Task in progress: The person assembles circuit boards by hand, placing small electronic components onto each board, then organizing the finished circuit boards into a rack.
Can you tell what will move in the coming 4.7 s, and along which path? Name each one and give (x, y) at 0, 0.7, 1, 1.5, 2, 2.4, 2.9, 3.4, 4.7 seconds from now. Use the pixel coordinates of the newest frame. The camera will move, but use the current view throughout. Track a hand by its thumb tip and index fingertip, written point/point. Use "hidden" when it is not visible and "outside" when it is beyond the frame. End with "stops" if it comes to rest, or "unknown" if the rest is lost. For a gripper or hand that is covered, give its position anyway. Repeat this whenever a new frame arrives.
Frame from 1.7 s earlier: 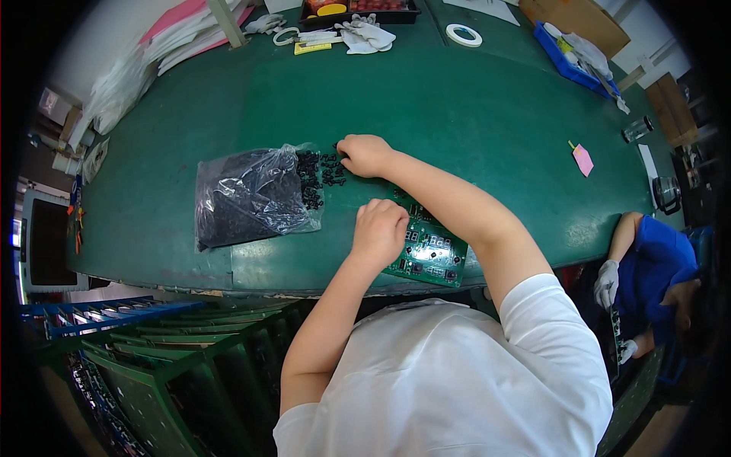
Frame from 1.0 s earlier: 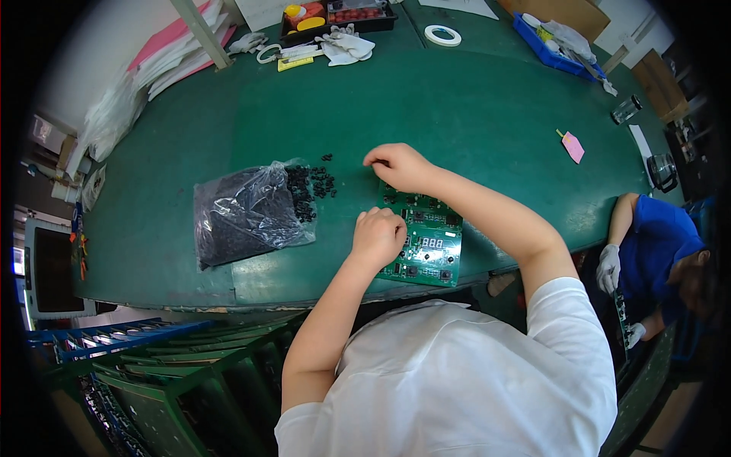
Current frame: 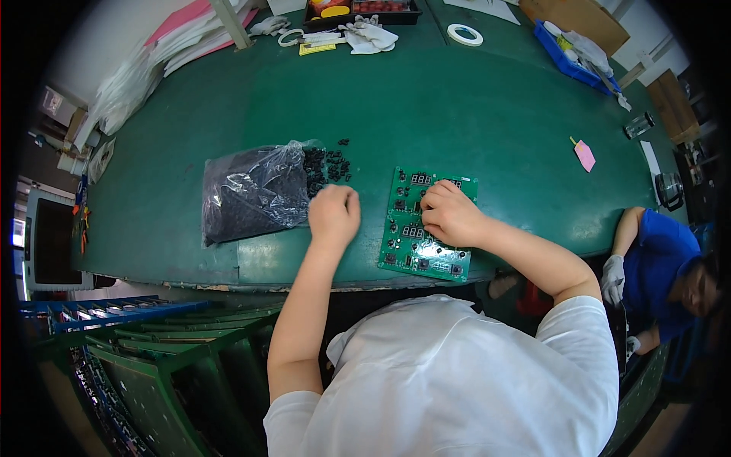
left hand: (358, 198)/(355, 197) (343, 179)/(339, 180) (350, 211)/(349, 208) (415, 254)/(414, 250) (418, 253)/(417, 249) (357, 220)/(357, 218) (324, 201)/(318, 202) (322, 205)/(320, 203) (407, 193)/(406, 189)
right hand: (429, 229)/(430, 225) (421, 217)/(422, 219) (360, 177)/(358, 174) (346, 172)/(343, 170) (348, 172)/(345, 172) (390, 183)/(390, 180) (428, 244)/(425, 241) (422, 247)/(424, 245) (429, 192)/(433, 190)

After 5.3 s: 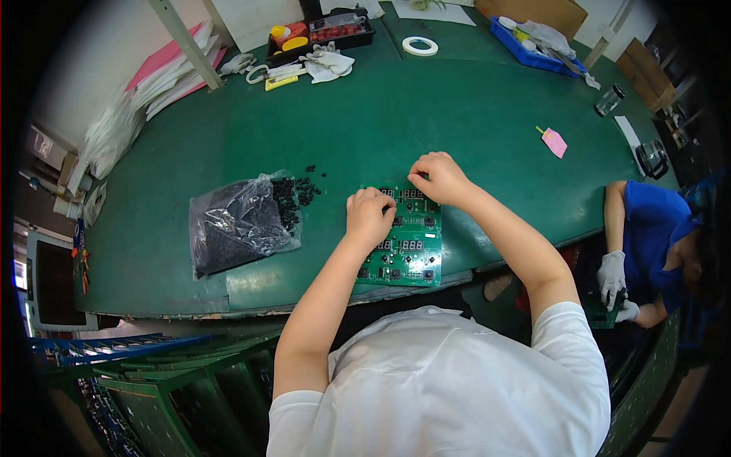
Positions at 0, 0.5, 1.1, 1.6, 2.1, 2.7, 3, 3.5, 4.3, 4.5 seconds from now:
small black button cap: hidden (327, 171) (406, 166) (402, 181) (397, 182) hidden hidden hidden hidden hidden
left hand: (391, 209)/(391, 207) (386, 225)/(393, 210) (318, 193)/(318, 193) (360, 197)/(360, 192) (411, 252)/(408, 251) (420, 269)/(418, 266) (363, 246)/(360, 242) (299, 221)/(297, 221) (389, 211)/(388, 208) (414, 207)/(413, 204)
right hand: (410, 177)/(414, 178) (330, 177)/(329, 171) (393, 174)/(393, 175) (399, 187)/(400, 186) (396, 185)/(396, 185) (323, 192)/(322, 190) (317, 199)/(316, 196) (360, 216)/(362, 212) (421, 261)/(421, 256) (431, 249)/(429, 243)

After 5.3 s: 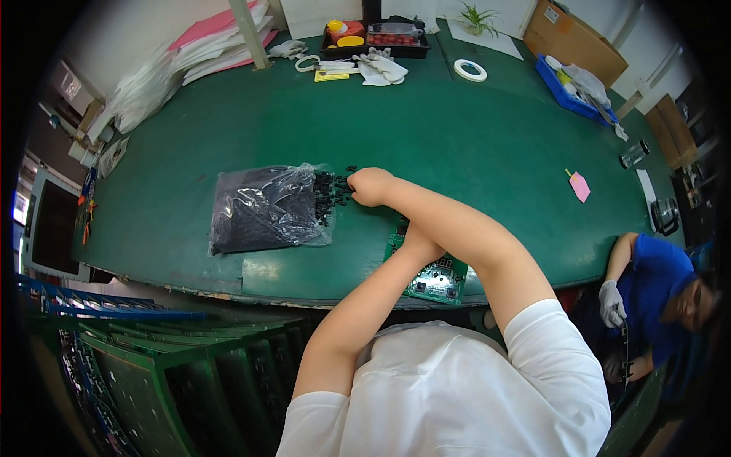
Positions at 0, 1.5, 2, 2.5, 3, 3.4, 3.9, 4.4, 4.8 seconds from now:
small black button cap: hidden hidden (359, 174) (503, 215) (479, 229) (473, 228) stops
left hand: (456, 225)/(454, 216) (331, 213)/(331, 205) (461, 282)/(463, 277) (461, 279)/(460, 278) (458, 310)/(463, 277) (458, 309)/(464, 278) unknown
right hand: (357, 195)/(355, 193) (392, 186)/(389, 180) (366, 180)/(365, 179) (490, 216)/(490, 214) (472, 231)/(473, 227) (469, 230)/(471, 227) (466, 224)/(468, 226) (471, 231)/(471, 229) (469, 230)/(470, 227)

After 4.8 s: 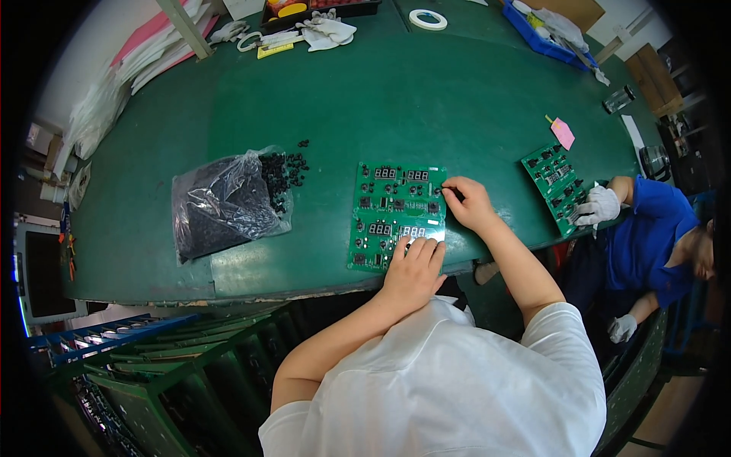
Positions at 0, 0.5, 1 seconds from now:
left hand: (442, 280)/(443, 246) (443, 273)/(443, 241) (360, 258)/(338, 234)
right hand: (444, 192)/(445, 189) (441, 187)/(441, 183) (450, 225)/(450, 223)

